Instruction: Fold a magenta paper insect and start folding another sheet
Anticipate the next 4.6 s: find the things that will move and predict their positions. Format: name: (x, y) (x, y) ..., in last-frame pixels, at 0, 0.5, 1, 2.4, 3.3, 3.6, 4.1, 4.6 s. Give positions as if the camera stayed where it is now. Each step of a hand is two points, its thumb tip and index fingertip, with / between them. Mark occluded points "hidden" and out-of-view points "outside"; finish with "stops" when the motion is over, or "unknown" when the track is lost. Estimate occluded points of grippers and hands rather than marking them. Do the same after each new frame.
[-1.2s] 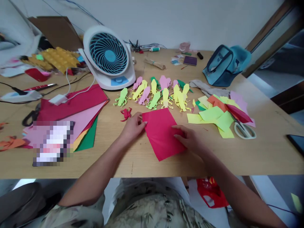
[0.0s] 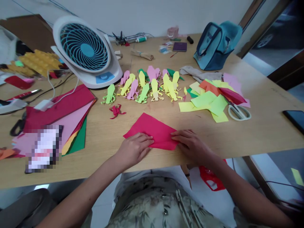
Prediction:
magenta paper sheet: (151, 132) (152, 128) (152, 127) (153, 129) (148, 132) (151, 140) (150, 139) (149, 132)
left hand: (150, 147)/(155, 143) (158, 133)/(150, 140) (152, 129)/(149, 134) (152, 130)/(147, 130) (145, 146)/(141, 147) (138, 150)/(143, 148) (141, 154)/(143, 152) (152, 137)/(146, 142)
right hand: (177, 142)/(169, 139) (178, 135)/(177, 139) (176, 130)/(180, 137) (187, 135)/(185, 135) (181, 143)/(176, 136) (177, 144)/(171, 135) (175, 145)/(169, 144) (176, 141)/(173, 133)

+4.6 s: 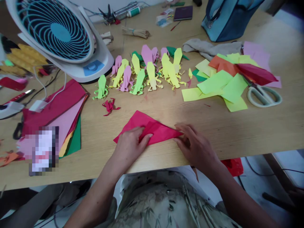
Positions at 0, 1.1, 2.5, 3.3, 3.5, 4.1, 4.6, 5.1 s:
left hand: (150, 134)/(144, 140) (152, 132)/(146, 134) (150, 130)/(144, 134) (146, 128)/(143, 130) (146, 127)/(144, 121) (164, 140)/(164, 128) (165, 155)/(176, 135) (166, 155)/(176, 134)
right hand: (178, 139)/(174, 130) (181, 146)/(178, 135) (182, 146)/(179, 135) (182, 146)/(179, 136) (182, 146)/(178, 135) (182, 145)/(179, 136) stops

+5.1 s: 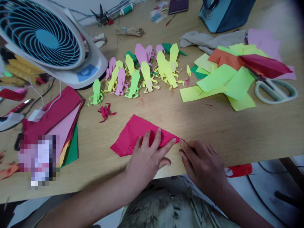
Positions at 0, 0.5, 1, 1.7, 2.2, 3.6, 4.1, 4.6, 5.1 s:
left hand: (166, 161)/(176, 138) (169, 164)/(175, 138) (172, 165)/(172, 141) (173, 170)/(171, 141) (173, 171)/(171, 141) (153, 182)/(143, 149) (148, 176)/(139, 147) (161, 172)/(156, 141) (150, 165)/(142, 140)
right hand: (182, 151)/(179, 143) (188, 152)/(184, 143) (176, 146)/(161, 135) (178, 148)/(161, 139) (174, 147)/(161, 136) (173, 149)/(161, 137) (168, 150)/(161, 136) (150, 171)/(147, 146) (169, 156)/(167, 137)

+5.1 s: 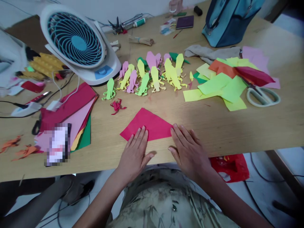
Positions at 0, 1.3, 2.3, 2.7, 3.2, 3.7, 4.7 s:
magenta paper sheet: (148, 126) (155, 127) (150, 102) (151, 101) (123, 93) (137, 102) (151, 106)
left hand: (154, 154)/(149, 132) (142, 125)/(137, 119) (143, 108)/(143, 108) (159, 123)/(155, 126) (148, 112)/(146, 116) (129, 104)/(129, 107) (136, 106)/(137, 108)
right hand: (171, 146)/(170, 130) (174, 154)/(171, 144) (151, 104)/(154, 104) (153, 100)/(156, 100) (145, 114)/(152, 119) (151, 117)/(158, 119) (154, 105)/(156, 108)

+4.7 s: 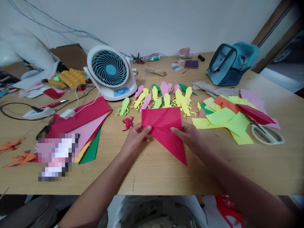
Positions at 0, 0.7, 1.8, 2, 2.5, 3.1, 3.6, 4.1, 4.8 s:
magenta paper sheet: (166, 128) (163, 128) (162, 125) (161, 124) (161, 125) (165, 123) (165, 125) (166, 127) (166, 128)
left hand: (154, 127)/(152, 128) (151, 125)/(146, 127) (153, 128)/(151, 122) (152, 128)/(150, 122) (151, 129)/(148, 120) (144, 125)/(141, 117) (140, 124)/(141, 121) (139, 123)/(140, 122) (138, 124)/(139, 123)
right hand: (169, 128)/(170, 130) (171, 125)/(172, 129) (174, 126)/(180, 123) (173, 127)/(173, 120) (174, 128)/(172, 120) (178, 125)/(177, 118) (178, 125)/(176, 118) (177, 124)/(175, 120) (177, 125)/(176, 124)

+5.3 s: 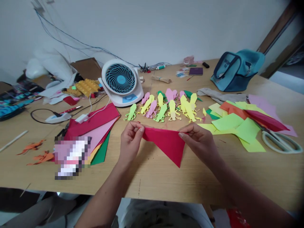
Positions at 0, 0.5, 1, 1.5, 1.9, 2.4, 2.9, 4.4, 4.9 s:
magenta paper sheet: (169, 142) (162, 158) (173, 170) (176, 168) (174, 170) (172, 169) (174, 167) (176, 161) (177, 161)
left hand: (144, 127)/(142, 130) (154, 129)/(150, 127) (173, 141)/(169, 135) (177, 142)/(174, 135) (176, 140)/(173, 141) (176, 141)/(176, 141) (180, 155)/(180, 150) (184, 170)/(187, 153) (184, 169)/(188, 152)
right hand: (179, 133)/(181, 135) (179, 158)/(173, 158) (189, 178)/(180, 171) (191, 181)/(185, 173) (191, 181)/(183, 173) (189, 175)/(182, 167) (189, 178)/(183, 170) (192, 200)/(185, 188) (185, 202)/(181, 186)

